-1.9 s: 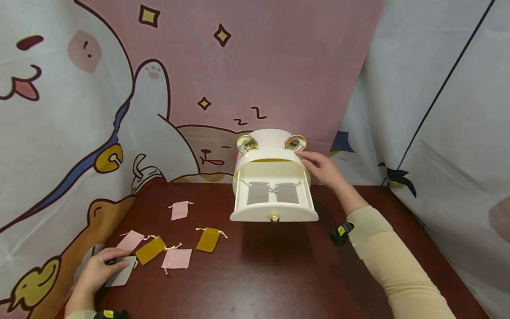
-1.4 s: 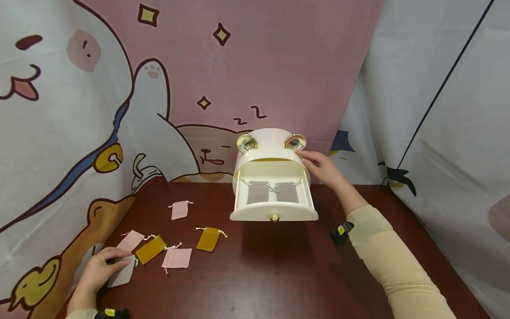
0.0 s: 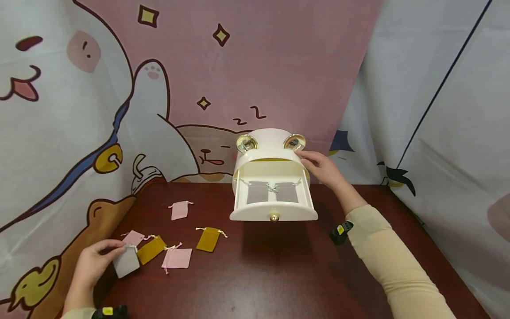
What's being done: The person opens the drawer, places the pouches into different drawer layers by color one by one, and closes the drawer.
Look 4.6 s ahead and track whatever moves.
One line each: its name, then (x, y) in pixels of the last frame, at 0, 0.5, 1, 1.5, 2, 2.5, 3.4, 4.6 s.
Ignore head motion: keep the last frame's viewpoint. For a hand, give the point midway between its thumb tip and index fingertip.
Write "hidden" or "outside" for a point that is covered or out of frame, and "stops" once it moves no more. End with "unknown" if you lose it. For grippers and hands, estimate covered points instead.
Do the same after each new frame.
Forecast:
gray drawstring pouch: (126, 261) (140, 251) (159, 234) (180, 222) (200, 214) (226, 203) (262, 183) (268, 186)
left hand: (129, 248) (144, 236) (163, 220) (186, 208) (209, 199) (235, 187) (269, 166) (271, 197)

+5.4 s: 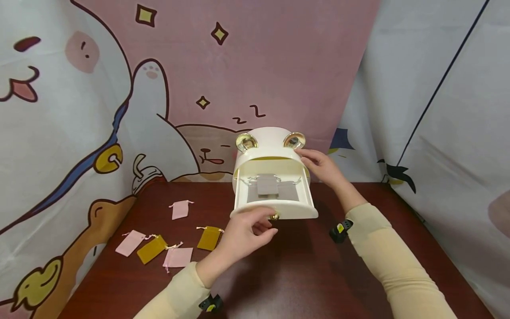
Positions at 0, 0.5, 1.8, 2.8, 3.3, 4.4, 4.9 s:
white arched drawer with gold knob: (274, 198) (274, 198) (273, 170) stops
left hand: (282, 224) (282, 219) (277, 177) (277, 172) (274, 180) (280, 193) (279, 195)

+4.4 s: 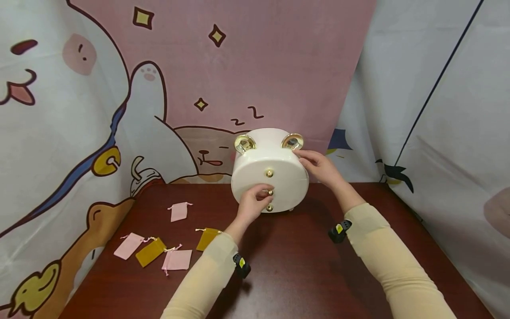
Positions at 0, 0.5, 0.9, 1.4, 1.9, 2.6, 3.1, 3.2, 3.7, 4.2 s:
white rectangular drawer with gold knob: (272, 191) (271, 192) (271, 194) (272, 200) (272, 205) (274, 211) stops
left hand: (279, 194) (278, 196) (279, 202) (280, 214) (279, 223) (282, 235) (280, 238) (280, 238) (281, 238) (268, 236)

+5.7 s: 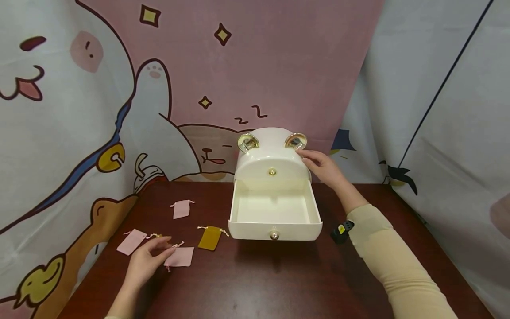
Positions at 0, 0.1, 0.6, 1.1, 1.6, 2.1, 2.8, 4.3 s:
pink drawstring pouch: (180, 257) (180, 257) (181, 256) (181, 257) (183, 261) (184, 262) (194, 242) (292, 203)
left hand: (178, 244) (177, 246) (174, 254) (176, 255) (179, 256) (181, 254) (190, 233) (292, 188)

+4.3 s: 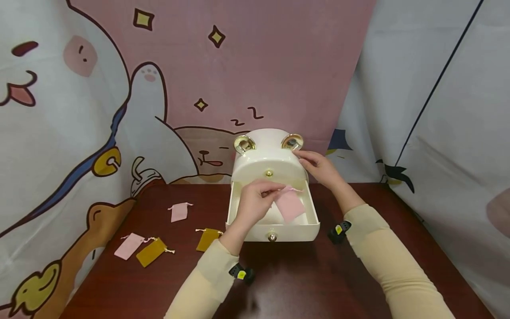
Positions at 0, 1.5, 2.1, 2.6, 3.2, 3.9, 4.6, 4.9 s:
pink drawstring pouch: (289, 204) (289, 215) stops
left hand: (288, 189) (258, 193) (230, 197) (206, 205) (167, 215) (147, 228) (144, 237) (141, 238)

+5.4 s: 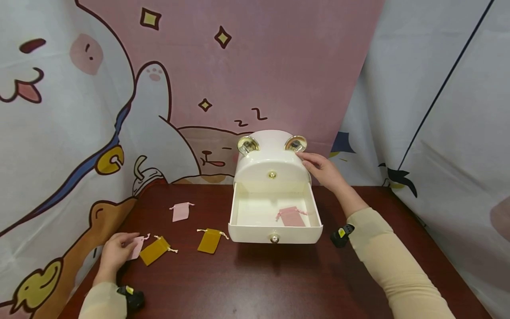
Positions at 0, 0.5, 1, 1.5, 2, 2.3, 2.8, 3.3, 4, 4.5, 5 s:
pink drawstring pouch: (135, 247) (134, 248) (135, 240) (147, 226) (177, 219) (193, 216) (216, 206) (241, 203) (264, 201) (271, 215) (271, 215)
left hand: (140, 240) (134, 240) (132, 229) (144, 214) (176, 206) (195, 203) (221, 194) (247, 188) (270, 188) (274, 189) (257, 188)

